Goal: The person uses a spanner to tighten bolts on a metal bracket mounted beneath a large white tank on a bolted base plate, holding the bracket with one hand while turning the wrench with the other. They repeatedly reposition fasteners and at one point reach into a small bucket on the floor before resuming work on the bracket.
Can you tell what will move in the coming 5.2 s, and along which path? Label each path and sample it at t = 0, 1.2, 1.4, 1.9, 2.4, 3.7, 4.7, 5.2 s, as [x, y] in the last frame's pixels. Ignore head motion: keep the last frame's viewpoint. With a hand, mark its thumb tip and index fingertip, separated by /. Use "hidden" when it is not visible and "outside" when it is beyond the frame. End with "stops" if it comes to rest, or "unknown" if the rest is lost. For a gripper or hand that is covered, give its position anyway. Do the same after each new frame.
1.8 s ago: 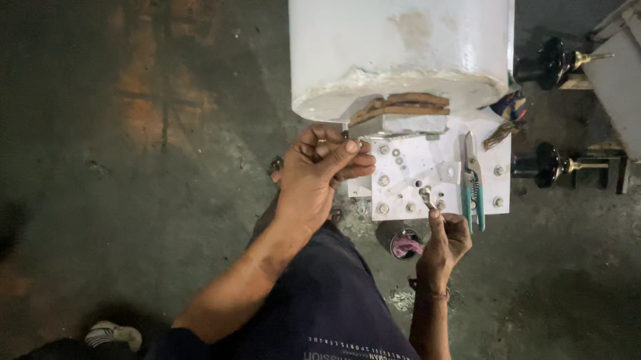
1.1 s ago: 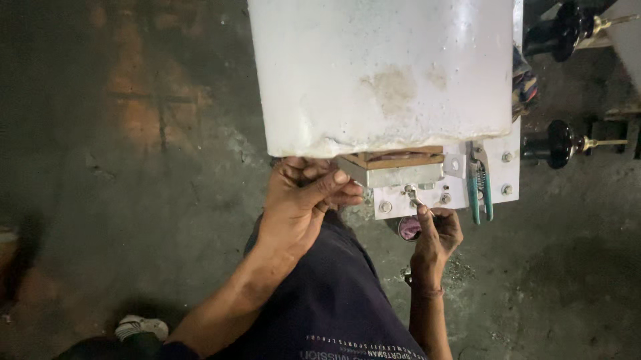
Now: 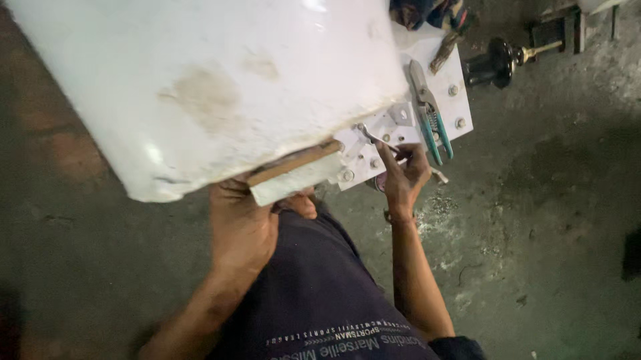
silver ring spanner: [398, 152] [400, 143] [403, 141] [309, 128] [309, 116] [346, 137] [406, 135] [412, 147]
left hand: [283, 173]/[294, 168] [276, 140]/[266, 119] [291, 147]/[278, 131] [290, 143]/[274, 129] [288, 129]/[286, 117] [288, 126]/[308, 121] [305, 137]/[301, 118] [299, 137]/[297, 124]
right hand: [383, 144]/[396, 149] [325, 146]/[366, 145] [337, 148]/[377, 139] [302, 125]/[310, 115] [304, 121]/[316, 118] [342, 138]/[351, 146] [333, 136]/[384, 137] [335, 144]/[381, 144]

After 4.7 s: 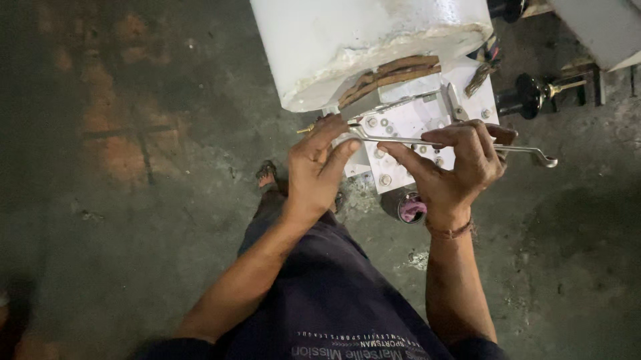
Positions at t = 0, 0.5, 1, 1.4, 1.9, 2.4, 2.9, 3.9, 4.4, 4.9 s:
silver ring spanner: [451, 144] [457, 154] [339, 141] [354, 131] [363, 127] [408, 155] [401, 184] [447, 137] [458, 145] [369, 135]
left hand: [355, 144]/[352, 128] [351, 142]/[350, 131] [338, 140]/[335, 123] [339, 132]/[343, 121] [342, 126]/[352, 123] [340, 124]/[351, 126] [324, 125]/[343, 126] [341, 138]/[335, 125] [340, 145]/[336, 131] [341, 140]/[335, 126]
right hand: [381, 144]/[430, 145] [383, 150]/[427, 151] [341, 141]/[340, 130] [345, 128]/[356, 132] [358, 127]/[365, 129] [404, 160]/[409, 165] [406, 189]/[406, 196] [378, 140]/[423, 138] [381, 150]/[423, 144] [357, 140]/[372, 137]

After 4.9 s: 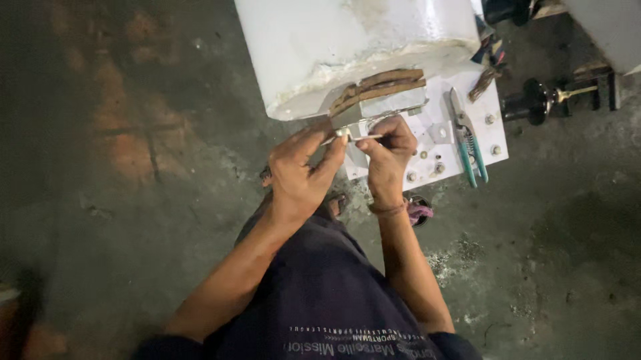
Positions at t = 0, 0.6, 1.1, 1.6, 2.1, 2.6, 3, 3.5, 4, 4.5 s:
silver ring spanner: [373, 137] [438, 146] [373, 139] [467, 157] [386, 160] [449, 152] [458, 157] [384, 152] [471, 166] [382, 141]
right hand: [360, 141]/[376, 139] [380, 150]/[429, 147] [363, 138]/[376, 134] [388, 153]/[434, 155] [378, 148]/[398, 133] [386, 153]/[434, 154] [399, 158]/[439, 154] [370, 151]/[390, 151] [393, 162]/[442, 168] [365, 140]/[388, 136]

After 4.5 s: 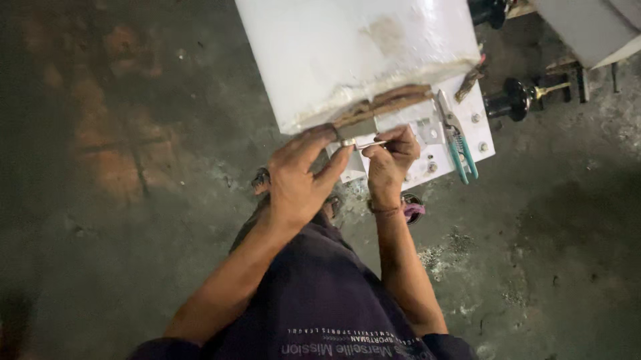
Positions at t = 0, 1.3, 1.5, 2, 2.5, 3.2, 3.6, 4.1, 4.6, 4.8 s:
silver ring spanner: [379, 143] [428, 159] [457, 155] [452, 155] [386, 157] [450, 153] [387, 148] [453, 147] [395, 150] [446, 163]
left hand: [348, 150]/[336, 133] [348, 153]/[338, 129] [350, 147]/[341, 132] [344, 165]/[335, 152] [343, 154]/[331, 134] [340, 158]/[331, 142] [341, 151]/[330, 135] [340, 157]/[330, 141] [334, 157]/[325, 140] [341, 156]/[343, 147]
right hand: [362, 143]/[383, 138] [377, 162]/[420, 159] [384, 156]/[431, 158] [391, 168]/[437, 162] [359, 154]/[383, 155] [379, 160]/[426, 158] [361, 151]/[389, 149] [373, 163]/[427, 161] [366, 165]/[397, 155] [441, 160]/[443, 171]

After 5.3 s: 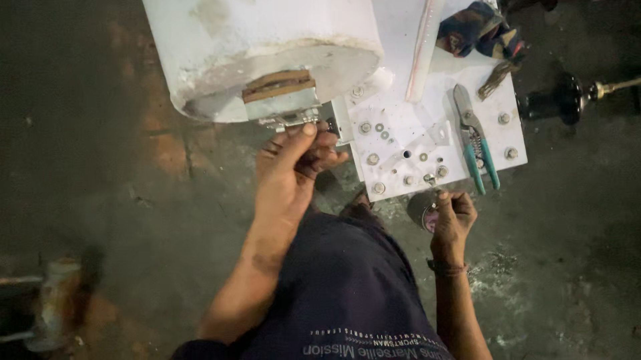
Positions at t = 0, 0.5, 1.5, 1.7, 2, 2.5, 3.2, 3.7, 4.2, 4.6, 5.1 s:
silver ring spanner: [437, 190] [410, 176] [414, 112] [404, 110] [413, 110] stops
teal-handled snips: [473, 137] [473, 137] [475, 135] [475, 142] [504, 171] [384, 233] [345, 246] [349, 241] [342, 213] [353, 231] [366, 251]
left hand: [306, 132]/[319, 130] [292, 134]/[305, 124] [375, 93]/[379, 94] [369, 96]/[370, 89] [380, 113]/[373, 96] [243, 198]/[274, 177] [283, 90]/[314, 72] [296, 95]/[319, 87] [322, 101]/[334, 88] [300, 101]/[319, 90] [302, 97]/[314, 95]
right hand: [446, 191]/[444, 200] [410, 181]/[406, 186] [448, 134]/[480, 122] [452, 145]/[468, 141] [499, 171]/[491, 160] [397, 225]/[373, 218] [358, 246]/[341, 231] [358, 243]/[342, 228] [349, 210]/[332, 196] [371, 236]/[357, 219] [386, 269]/[371, 247]

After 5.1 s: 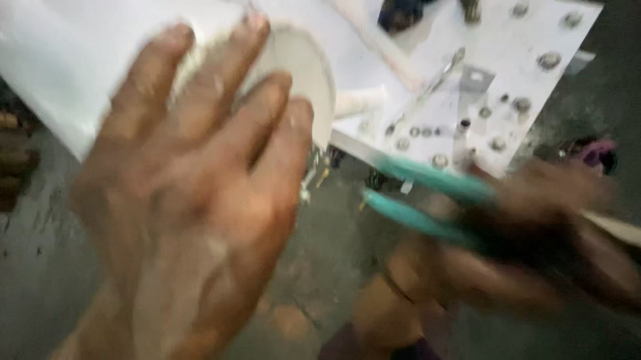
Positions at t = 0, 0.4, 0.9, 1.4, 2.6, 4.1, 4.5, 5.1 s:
teal-handled snips: [531, 235] [525, 257] [446, 197] [589, 275] [464, 100] stops
small steel bolt: [498, 145] [498, 145] [498, 145] [498, 145] [478, 150] hidden hidden hidden
left hand: [286, 138]/[295, 127] [296, 126]/[297, 99] [290, 127]/[301, 105] [382, 223]/[390, 199] [346, 184]/[355, 176] [395, 192]/[381, 186] [392, 191]/[382, 184] [384, 200]/[376, 196]
right hand: [588, 235]/[533, 228] [575, 235]/[518, 230] [479, 190]/[441, 198] [562, 280]/[596, 291] [458, 154]/[464, 143] [412, 162]/[410, 147] [433, 162]/[444, 148] [406, 171]/[408, 156]

